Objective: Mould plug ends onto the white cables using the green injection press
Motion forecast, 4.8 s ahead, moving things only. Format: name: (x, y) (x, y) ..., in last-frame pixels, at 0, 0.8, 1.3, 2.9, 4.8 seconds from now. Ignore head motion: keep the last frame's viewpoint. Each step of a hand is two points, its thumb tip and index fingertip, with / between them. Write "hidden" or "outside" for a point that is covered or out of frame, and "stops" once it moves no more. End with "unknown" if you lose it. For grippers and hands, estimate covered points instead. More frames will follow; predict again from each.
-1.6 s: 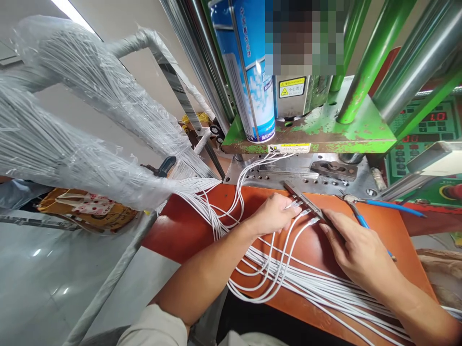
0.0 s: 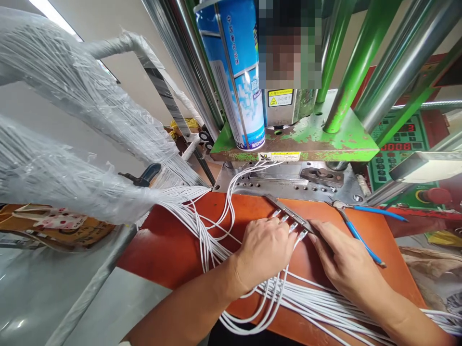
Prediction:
metal plug holder bar: (290, 214) (289, 213) (290, 213) (295, 223) (287, 217)
bunch of four white cables: (274, 269) (272, 266) (274, 265) (279, 260) (278, 263)
bunch of four white cables: (235, 181) (235, 181) (235, 181) (262, 157) hidden
left hand: (296, 232)/(287, 238) (296, 240)/(293, 246) (302, 240)/(295, 244) (258, 167)/(262, 169) (304, 292)/(291, 263)
right hand: (313, 239)/(306, 228) (311, 240)/(305, 229) (314, 239)/(307, 233) (293, 140)/(298, 132) (313, 230)/(305, 225)

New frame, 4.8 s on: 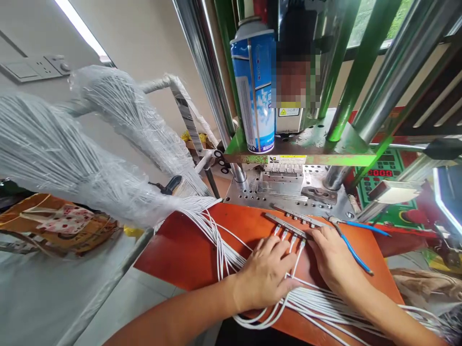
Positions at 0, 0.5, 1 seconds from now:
bunch of four white cables: (282, 269) (281, 203) (283, 202)
left hand: (304, 292)/(292, 268) (293, 200)/(283, 205) (286, 189)/(288, 183)

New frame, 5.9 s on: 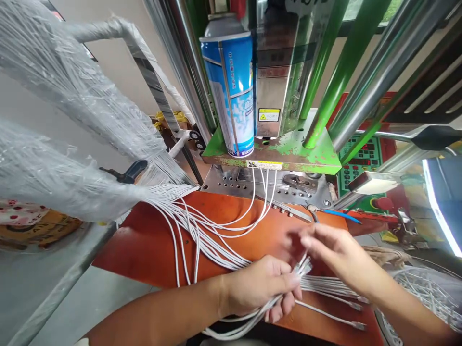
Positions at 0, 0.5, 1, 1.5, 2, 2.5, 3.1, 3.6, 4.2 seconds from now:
metal plug holder bar: (290, 210) (281, 209) (290, 225) (301, 227) (296, 226) (294, 226) (296, 228) (295, 228) (292, 230)
bunch of four white cables: (278, 293) (262, 256) (271, 266) (264, 258) (266, 259) (267, 263) (268, 263) (266, 264) (262, 266)
left hand: (306, 275)/(299, 295) (293, 234)/(281, 244) (307, 246)/(295, 252) (293, 227)/(283, 233) (303, 236)/(289, 244) (309, 236)/(290, 246) (293, 225)/(281, 235) unknown
right hand: (300, 246)/(298, 250) (301, 227)/(299, 228) (306, 247)/(302, 249) (315, 245)/(307, 247) (306, 249)/(304, 252) (307, 250)/(302, 250) (310, 250)/(304, 248) (311, 248)/(303, 243) (305, 255)/(299, 252)

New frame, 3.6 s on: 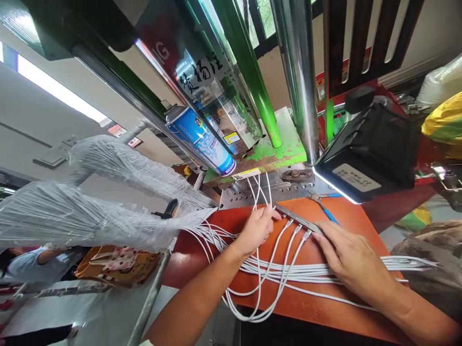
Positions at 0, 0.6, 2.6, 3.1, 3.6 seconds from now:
metal plug holder bar: (300, 220) (297, 223) hidden (298, 231) (298, 231)
bunch of four white cables: (261, 195) (261, 195) hidden (255, 191) (249, 190)
right hand: (316, 236)/(312, 234) (313, 245)/(311, 244) unknown

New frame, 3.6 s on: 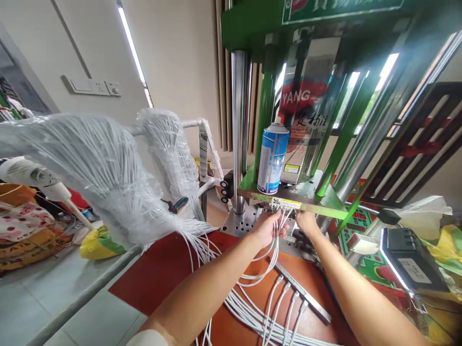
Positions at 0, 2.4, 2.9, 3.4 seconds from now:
metal plug holder bar: (303, 293) (296, 262) hidden hidden
bunch of four white cables: (283, 317) (287, 310) (280, 236) (276, 235)
left hand: (284, 207)/(286, 220) outside (293, 241)/(283, 243) (279, 224)/(281, 215)
right hand: (290, 203)/(293, 198) (313, 273)/(309, 270) (287, 200)/(288, 195) (286, 219)/(281, 212)

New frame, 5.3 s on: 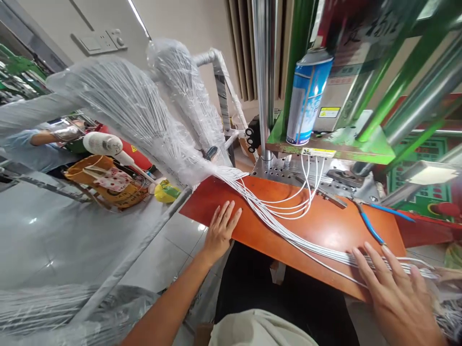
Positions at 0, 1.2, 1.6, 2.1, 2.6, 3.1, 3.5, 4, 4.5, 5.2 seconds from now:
bunch of four white cables: hidden (300, 218) (320, 234) (306, 229) (294, 225) (301, 228) (298, 229) (299, 226) (298, 229) (297, 232)
left hand: (226, 228)/(242, 210) (287, 197)/(289, 188) (299, 234)/(294, 238) unknown
right hand: (367, 290)/(358, 256) (312, 220)/(311, 231) unknown

